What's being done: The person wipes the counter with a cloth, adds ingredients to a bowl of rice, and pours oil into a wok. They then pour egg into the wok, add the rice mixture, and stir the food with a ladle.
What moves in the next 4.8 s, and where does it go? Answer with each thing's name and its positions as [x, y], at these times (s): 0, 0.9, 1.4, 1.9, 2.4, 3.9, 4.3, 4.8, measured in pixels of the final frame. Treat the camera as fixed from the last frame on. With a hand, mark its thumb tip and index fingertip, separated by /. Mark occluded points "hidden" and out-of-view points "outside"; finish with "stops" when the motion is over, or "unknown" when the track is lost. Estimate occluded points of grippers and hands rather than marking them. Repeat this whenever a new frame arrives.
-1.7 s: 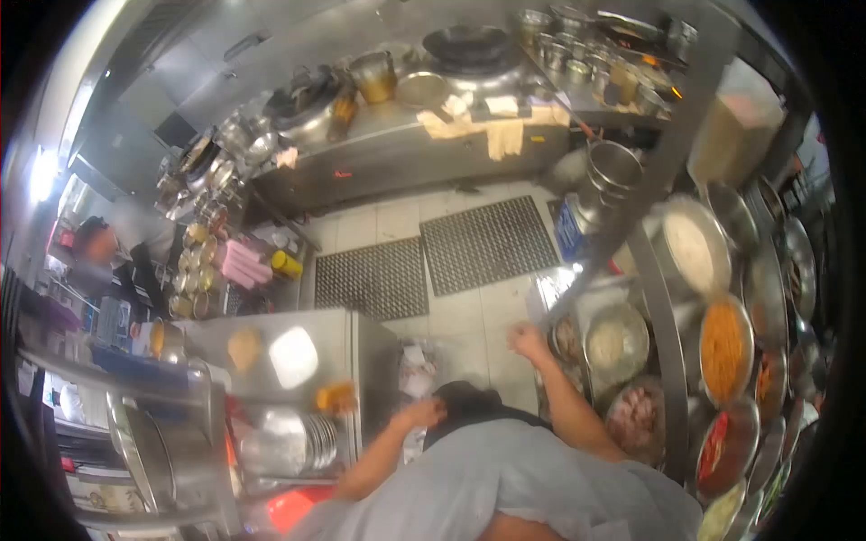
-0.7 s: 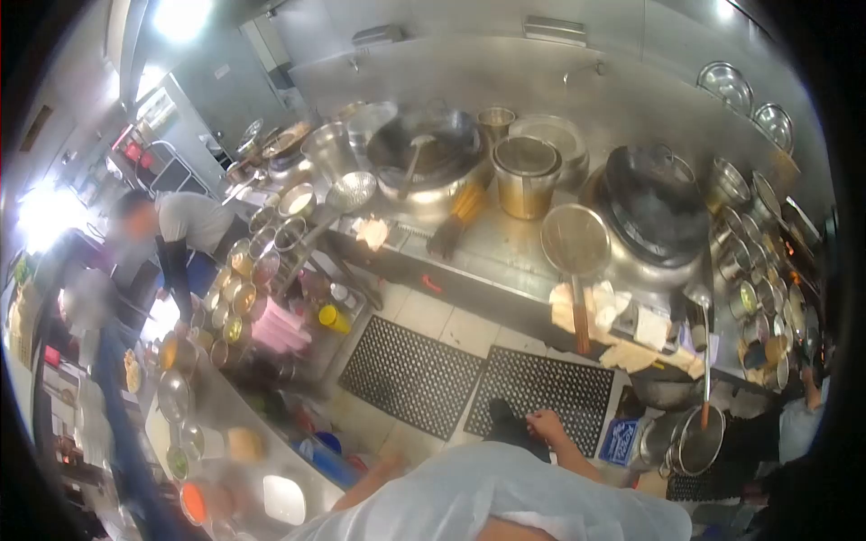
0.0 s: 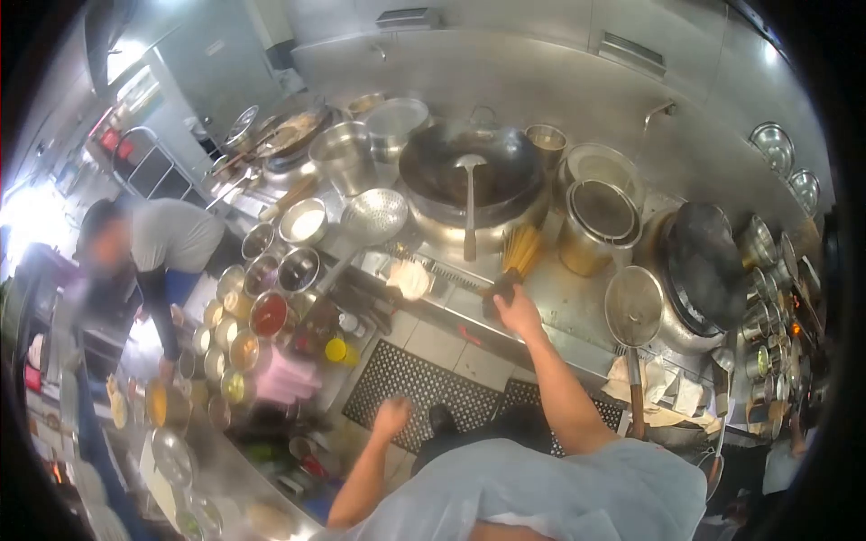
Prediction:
bamboo wok brush: [513, 272] [520, 260] [459, 167] [468, 163] [486, 176] [454, 186] [455, 156] [531, 180]
long-handled steel ladle: [470, 200] [420, 163] [407, 171] [405, 181] [376, 185] [362, 226] stops
large black wok: [471, 166] [471, 166] [471, 166] [471, 166] [471, 166] [469, 167] [455, 161] [447, 167]
left hand: [408, 400]/[408, 409] [402, 180]/[419, 187] [383, 183]/[398, 184] [390, 197]/[399, 201] [355, 259]/[350, 231] [427, 195]/[428, 195] [404, 189]/[406, 191] [393, 184]/[389, 191]
right hand: [497, 295]/[516, 281] [496, 277]/[526, 266] [470, 174]/[471, 157] [477, 167]/[484, 152] [507, 177]/[499, 159] [472, 196]/[475, 181] [457, 171]/[463, 169] [526, 212]/[543, 196]

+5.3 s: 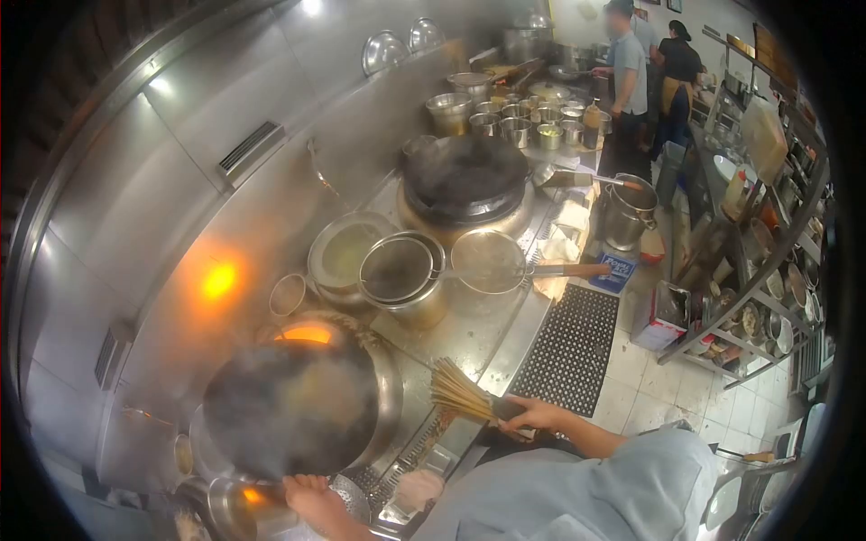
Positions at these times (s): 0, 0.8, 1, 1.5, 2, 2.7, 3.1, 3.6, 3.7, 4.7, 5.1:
bamboo wok brush: [478, 402] [376, 395] [323, 366] [334, 333] [116, 269] [296, 453] [226, 329] [234, 335] [289, 364] [256, 352] [278, 339]
large black wok: [290, 410] [275, 380] [294, 367] [297, 414] [295, 399] [287, 413] [297, 420] [295, 413] [296, 416] [289, 409] [289, 406]
left hand: [290, 476]/[301, 492] [291, 442]/[291, 443] [341, 448]/[336, 454] [323, 481]/[335, 489] [325, 469]/[329, 466] [345, 449]/[341, 451] [355, 443]/[350, 445] stops
right hand: [507, 428]/[501, 402] [428, 425]/[402, 389] [359, 392]/[340, 364] [379, 347]/[358, 320] [187, 257]/[140, 230] [335, 426]/[307, 408] [267, 340]/[255, 328] [293, 356]/[275, 341] [306, 371]/[288, 353] [292, 364]/[273, 343] [313, 326]/[292, 309]

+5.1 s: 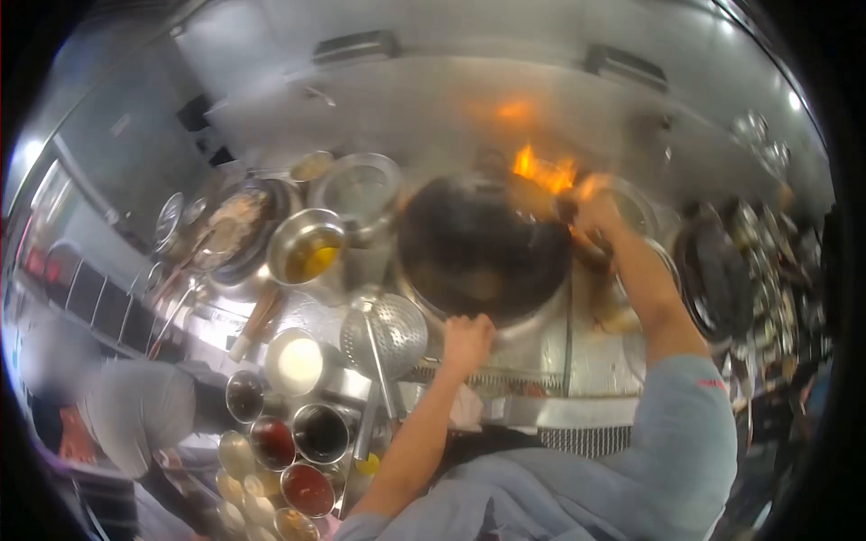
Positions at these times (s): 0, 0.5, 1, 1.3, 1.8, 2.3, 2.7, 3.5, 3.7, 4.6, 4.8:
bamboo wok brush: [548, 204] [559, 237] [588, 243] [563, 356] stops
long-handled steel ladle: [380, 365] [380, 365] [380, 365] [380, 365] [380, 365] [396, 368] [419, 373] [327, 263] [391, 265] [509, 337] [509, 337]
left hand: [492, 329]/[486, 328] [493, 328]/[489, 327] [494, 428]/[486, 404] outside outside outside outside outside outside outside outside
right hand: [576, 230]/[571, 199] [593, 264]/[575, 232] [581, 275]/[595, 257] [470, 456]/[474, 430] [412, 452]/[396, 420] [391, 403]/[401, 405] [465, 463]/[459, 452] [358, 288]/[361, 294] [430, 301]/[410, 300] [505, 440]/[496, 447] [500, 446]/[496, 452]

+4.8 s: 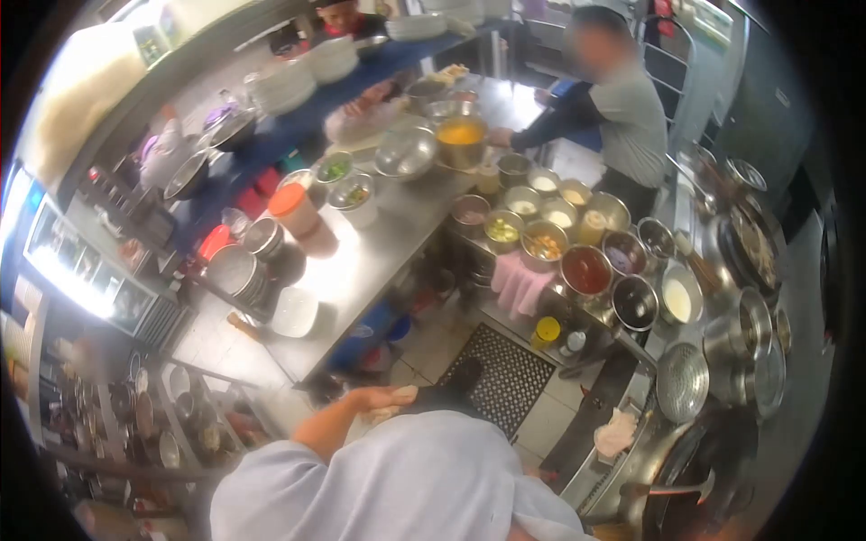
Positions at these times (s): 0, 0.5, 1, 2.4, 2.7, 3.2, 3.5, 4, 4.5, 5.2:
tan cloth: [394, 402] [415, 371] [356, 233] [444, 205] [494, 258] [438, 287] [406, 254] hidden hidden [474, 362]
steel bowl of chopped mixed vegetables: [352, 192] [352, 192] [351, 195] [481, 156] [531, 213] [453, 242] [410, 221] [409, 195] stops
left hand: [412, 403]/[401, 390] [421, 364]/[419, 347] [358, 219]/[350, 206] [448, 205]/[450, 176] [491, 271]/[495, 235] [439, 283]/[434, 257] [408, 249]/[400, 231] [438, 364]/[448, 361] [439, 359]/[458, 356] [464, 369]/[481, 358]
right hand: [558, 460]/[549, 454] [549, 449]/[542, 446] [521, 421]/[517, 422] [635, 527]/[642, 494] [657, 504]/[657, 483] [624, 492]/[631, 465] [593, 478]/[594, 450] [571, 478]/[572, 449] [567, 499]/[572, 465] [573, 486]/[573, 454]

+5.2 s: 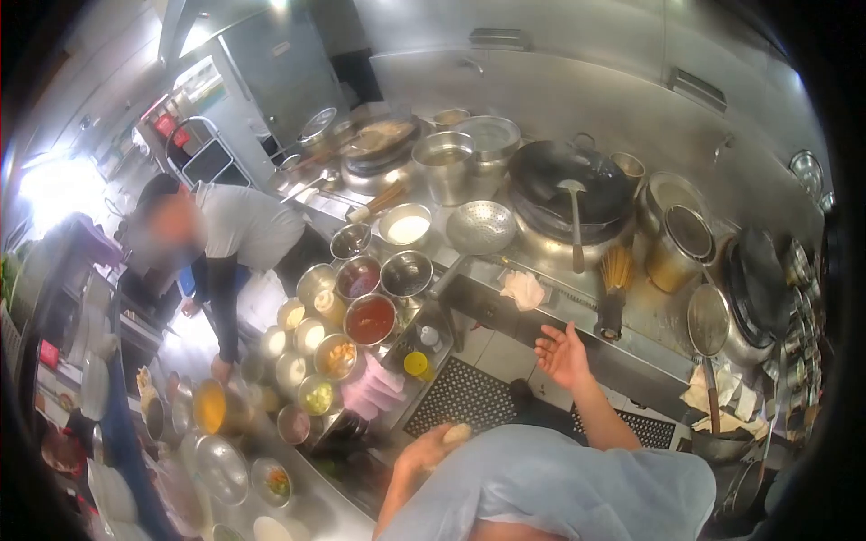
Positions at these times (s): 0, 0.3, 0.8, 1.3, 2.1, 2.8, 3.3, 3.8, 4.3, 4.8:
tan cloth: [456, 434] [457, 439] [457, 445] [458, 452] hidden hidden hidden hidden hidden hidden
left hand: [465, 443]/[452, 428] [460, 453]/[457, 449] [462, 465]/[461, 452] [461, 465]/[460, 450] unknown
right hand: [574, 321]/[545, 329] [563, 326]/[535, 336] [562, 331]/[534, 341] [559, 335]/[531, 346] [558, 341]/[530, 351] [563, 337]/[535, 348] [560, 337]/[533, 347] [558, 331]/[532, 343] [549, 337]/[524, 350] [538, 341]/[536, 358]

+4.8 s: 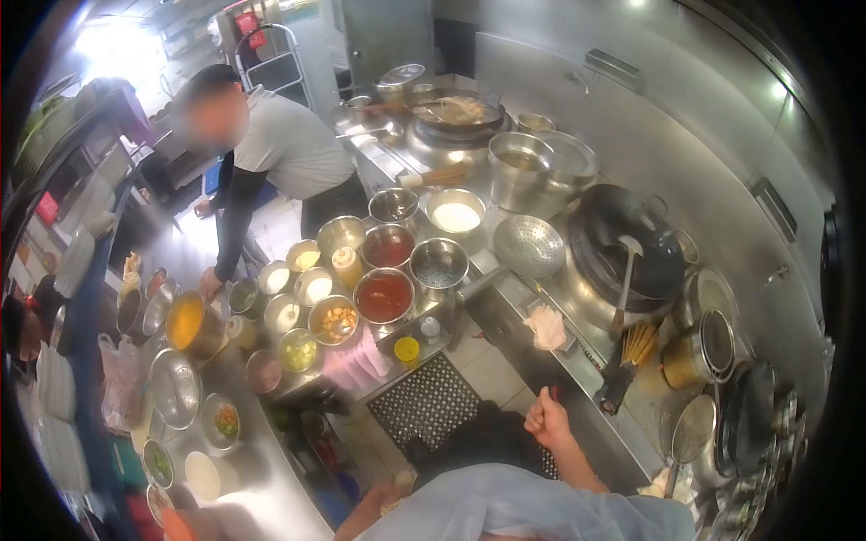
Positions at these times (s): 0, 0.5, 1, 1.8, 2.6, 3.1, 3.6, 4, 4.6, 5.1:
tan cloth: hidden hidden [434, 465] [305, 510] [303, 509] [301, 510] [303, 505] [295, 483] stops
right hand: [546, 389]/[537, 405] [519, 313]/[506, 303] [484, 251]/[459, 242] outside [471, 439]/[475, 436] [469, 436]/[472, 435] [538, 358]/[541, 358] [536, 360]/[542, 369] [533, 362]/[540, 370] [546, 370]/[552, 379]

